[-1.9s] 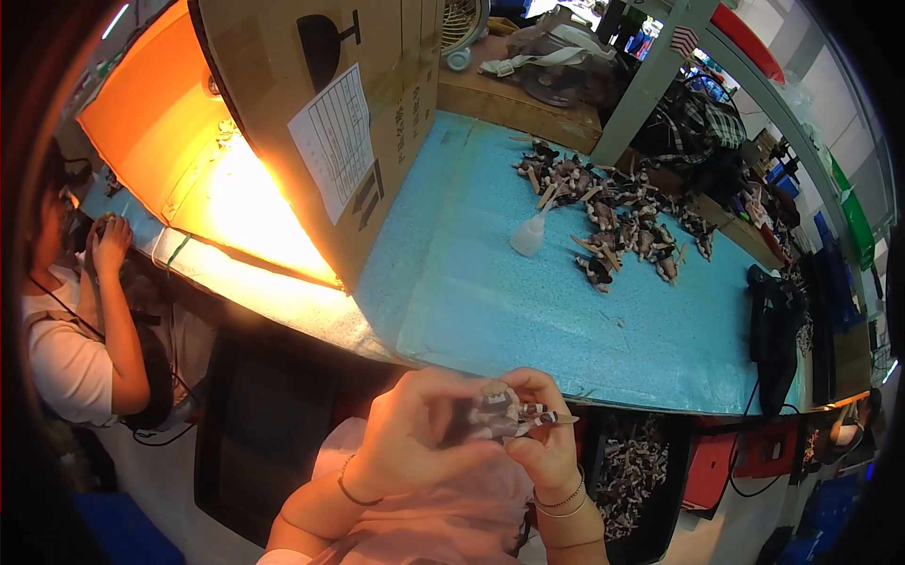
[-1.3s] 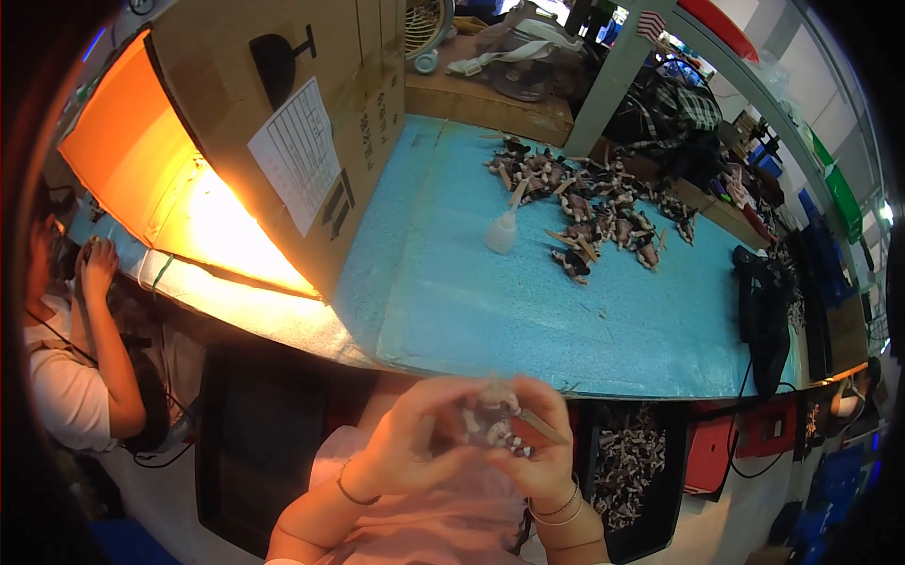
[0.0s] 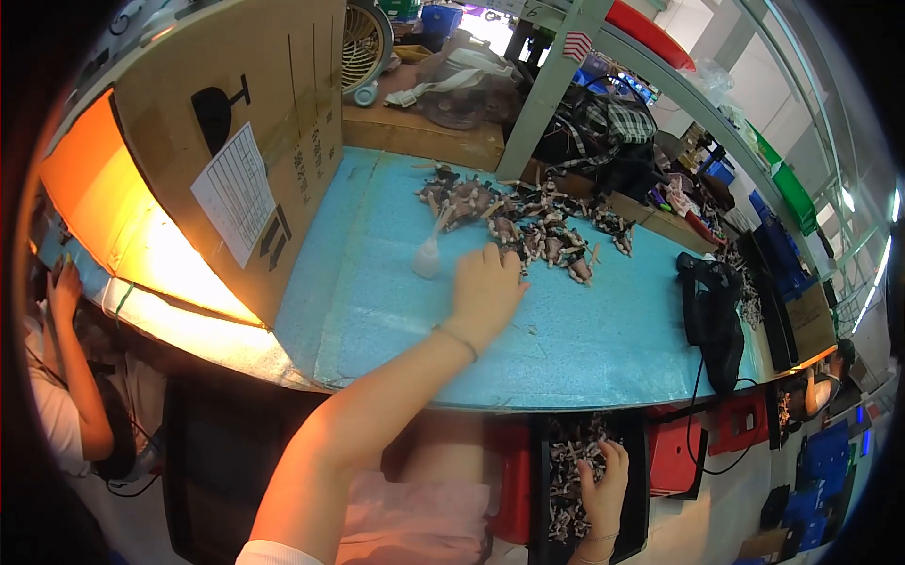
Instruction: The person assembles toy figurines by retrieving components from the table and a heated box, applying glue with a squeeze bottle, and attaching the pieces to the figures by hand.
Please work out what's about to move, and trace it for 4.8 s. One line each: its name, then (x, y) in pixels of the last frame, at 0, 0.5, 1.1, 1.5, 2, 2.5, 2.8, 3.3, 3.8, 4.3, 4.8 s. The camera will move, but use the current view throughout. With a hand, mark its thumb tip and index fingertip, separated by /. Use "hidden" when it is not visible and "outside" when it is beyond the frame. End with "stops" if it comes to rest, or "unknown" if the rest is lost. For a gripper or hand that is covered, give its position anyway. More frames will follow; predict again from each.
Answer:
black and beige toy figurine: (512, 260) (398, 338) (387, 345) (371, 373) (376, 394) (377, 394) (377, 396) (368, 393) (359, 392) stops
white glue squeeze bottle: (427, 257) (427, 257) (477, 313) (541, 407) (508, 451) (491, 445) (498, 456) (499, 459) (498, 453) (495, 455) (511, 442)
left hand: (516, 290)/(507, 271) (407, 344)/(386, 303) (394, 362)/(382, 334) (374, 386)/(353, 362) (375, 404)/(352, 407) (378, 408)/(353, 409) (380, 408)/(353, 409) (376, 407)/(349, 399) (378, 410)/(343, 388) (379, 411)/(343, 385) (373, 416)/(340, 390)
right hand: (588, 462)/(607, 444) (457, 311)/(473, 274) (472, 327)/(482, 308) (547, 446)/(567, 388) (499, 510)/(535, 433) (472, 482)/(487, 428) (489, 521)/(521, 441) (493, 528)/(523, 447) (479, 511)/(507, 439) (492, 528)/(522, 443) (527, 501)/(546, 425)

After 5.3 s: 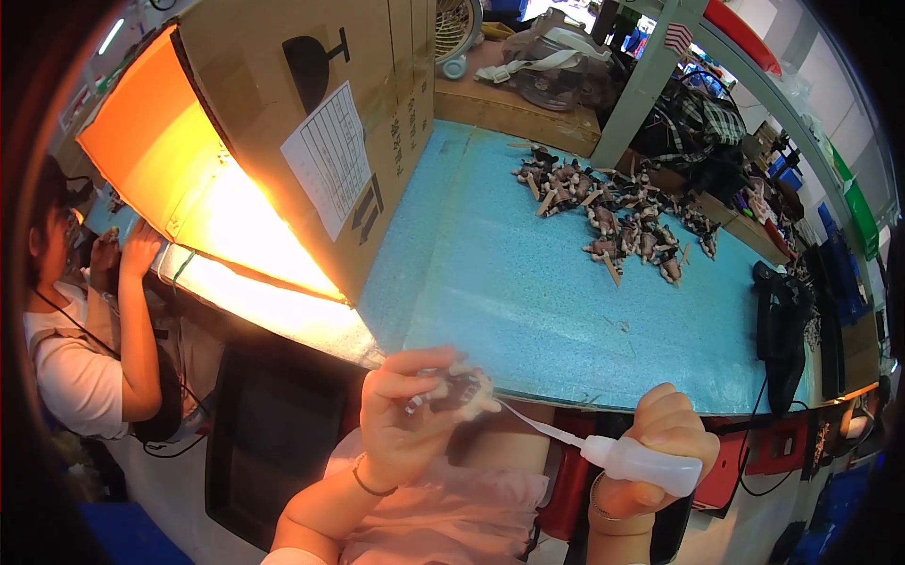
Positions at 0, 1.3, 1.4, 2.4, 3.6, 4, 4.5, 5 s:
black and beige toy figurine: (455, 391) (357, 399) (353, 399) (267, 392) (419, 391) (415, 395) (426, 386) (430, 377)
white glue squeeze bottle: (642, 465) (559, 258) (558, 258) hidden (531, 257) stops
small beige figurine part: hidden hidden hidden hidden (475, 376) (447, 388) (460, 373) (455, 359)
left hand: (467, 412)/(439, 386) (371, 423)/(344, 388) (365, 423)/(338, 388) (259, 409)/(259, 378) (433, 417)/(412, 373) (438, 409)/(398, 383) (447, 404)/(416, 377) (450, 395)/(416, 373)
right hand: (627, 525)/(652, 442) (535, 259)/(550, 244) (534, 259)/(550, 243) (270, 328)/(263, 313) (477, 394)/(473, 371) (468, 404)/(465, 385) (480, 391)/(479, 373) (453, 405)/(469, 366)

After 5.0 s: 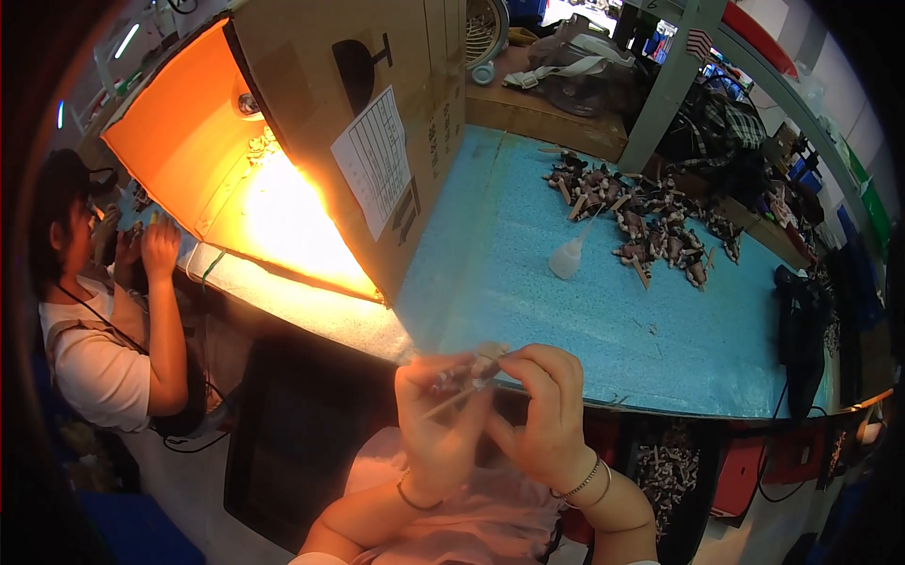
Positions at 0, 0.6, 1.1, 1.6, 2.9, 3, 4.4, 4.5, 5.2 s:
black and beige toy figurine: (468, 374) (493, 396) (526, 418) (526, 416) (527, 401) (529, 400) (525, 419) (525, 422) (482, 453)
small beige figurine part: (493, 356) (512, 362) (535, 385) (535, 391) hidden hidden hidden hidden (494, 433)
left hand: (486, 392)/(455, 370) (513, 426)/(470, 387) (540, 478)/(511, 390) (541, 465)/(525, 387) (535, 441)/(511, 383) (536, 444)/(508, 388) (527, 464)/(519, 397) (527, 466)/(519, 399) (485, 491)/(423, 440)
right hand: (489, 402)/(508, 362) (497, 410)/(528, 364) (516, 458)/(540, 376) (515, 457)/(529, 373) (537, 407)/(535, 364) (527, 412)/(530, 381) (508, 450)/(540, 381) (509, 452)/(541, 382) (483, 491)/(518, 434)

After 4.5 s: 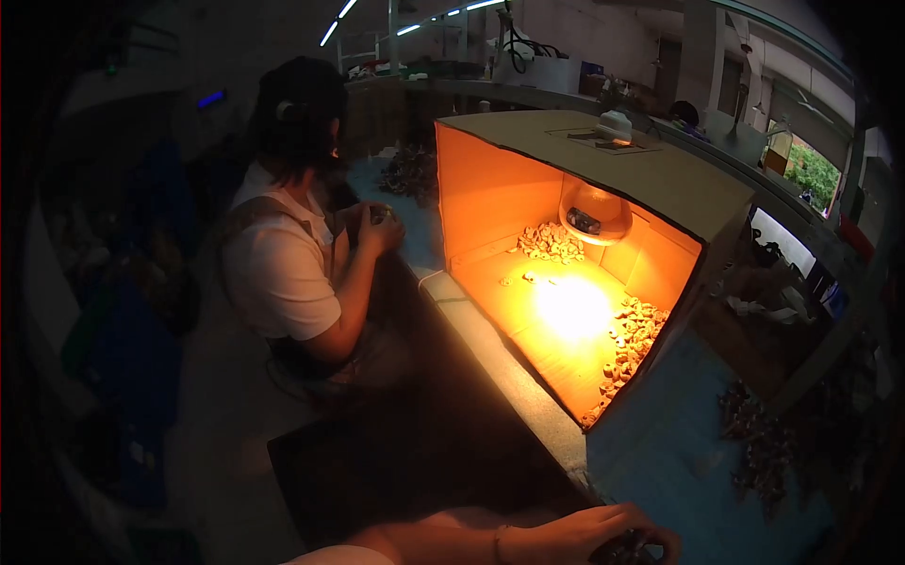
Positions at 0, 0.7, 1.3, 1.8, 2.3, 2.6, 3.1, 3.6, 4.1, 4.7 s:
black and beige toy figurine: (632, 548) (615, 548) outside hidden hidden hidden hidden hidden hidden hidden
black and beige toy figurine: (748, 476) (748, 476) (748, 476) (745, 496) (686, 524) (657, 495) (635, 480) (622, 489) (627, 497) (627, 499)
white glue squeeze bottle: (709, 459) (709, 459) (709, 459) (709, 459) (709, 459) (709, 459) (709, 464) (732, 533) outside (703, 564)
left hand: outside/(650, 528) outside/(594, 523) outside/(694, 557) (724, 507)/(729, 501) (650, 544)/(674, 510) (644, 514)/(651, 473) (623, 496)/(631, 465) (604, 501)/(596, 480) (605, 505)/(601, 492) (604, 508)/(599, 494)
right hand: outside/(653, 530) outside/(647, 544) outside outside (673, 532)/(679, 514) (664, 510)/(668, 496) (692, 468)/(706, 458) (723, 543)/(731, 524) outside/(707, 564) outside/(701, 558)

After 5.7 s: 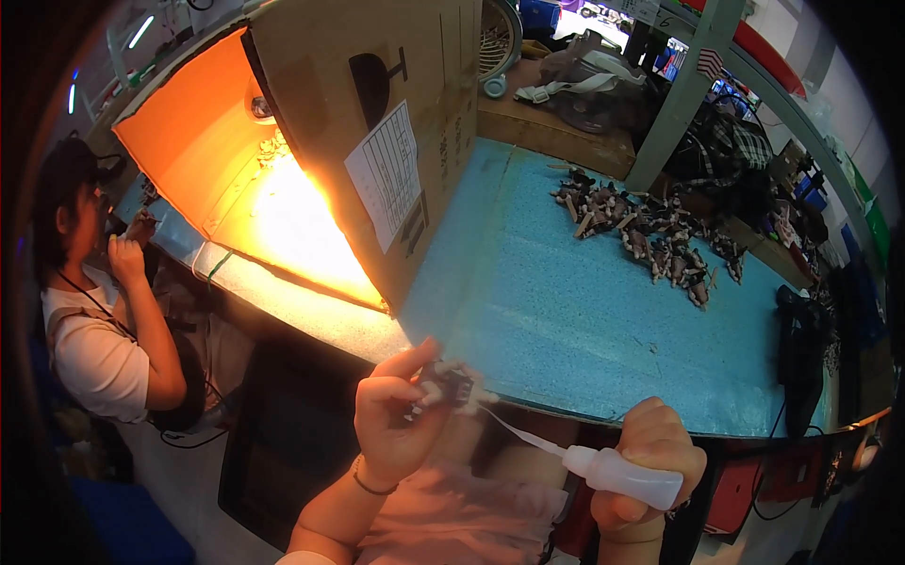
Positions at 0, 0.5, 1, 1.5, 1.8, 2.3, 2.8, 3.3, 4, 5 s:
black and beige toy figurine: (450, 388) (446, 391) (447, 394) (450, 398) (453, 401) (445, 394) (369, 401) (299, 404) (278, 411) (409, 404)
white glue squeeze bottle: (624, 477) (609, 477) (633, 468) (635, 475) (622, 470) (651, 415) (608, 267) hidden hidden (590, 263)
left hand: (447, 400)/(414, 390) (451, 407)/(417, 388) (455, 416)/(414, 389) (452, 423)/(417, 392) (447, 422)/(418, 394) (445, 416)/(413, 387) (373, 429)/(352, 391) (296, 407)/(278, 394) (265, 429)/(272, 402) (388, 423)/(400, 381)
right hand: (585, 525)/(617, 456) (572, 523)/(600, 455) (613, 525)/(638, 441) (620, 533)/(644, 450) (605, 533)/(637, 446) (651, 451)/(658, 397) (591, 272)/(609, 255) (326, 305)/(320, 286) (358, 232)/(366, 231) (440, 378)/(442, 357)

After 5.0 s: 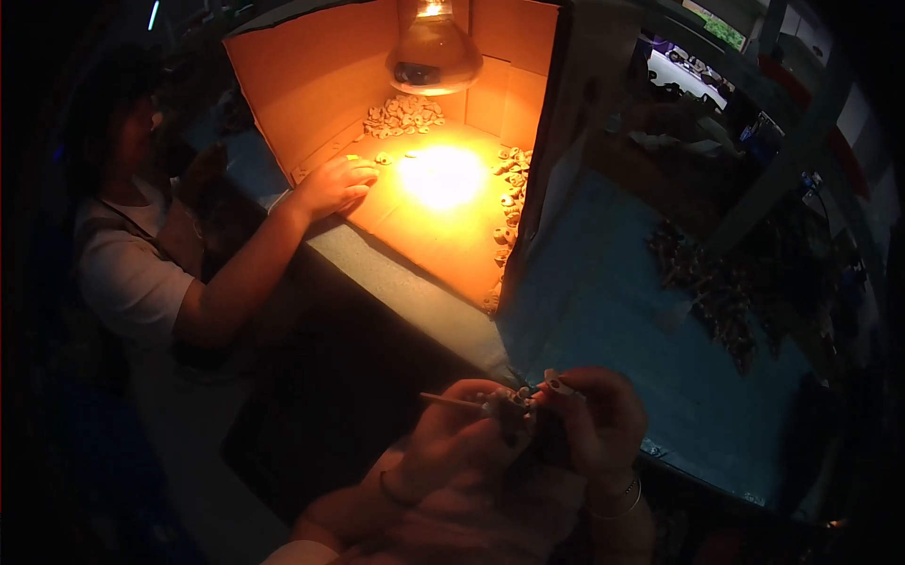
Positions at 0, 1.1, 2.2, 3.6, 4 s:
black and beige toy figurine: (508, 411) (506, 412) (507, 397) (577, 437) (597, 444)
small beige figurine part: (554, 380) (547, 403) (526, 376) (584, 417) (604, 425)
left hand: (485, 426)/(500, 387) (495, 435)/(488, 394) (512, 415)/(498, 385) (561, 490)/(550, 394) (566, 468)/(573, 385)
right hand: (553, 392)/(562, 374) (538, 428)/(552, 405) (524, 433)/(542, 387) (549, 473)/(579, 404) (611, 472)/(594, 407)

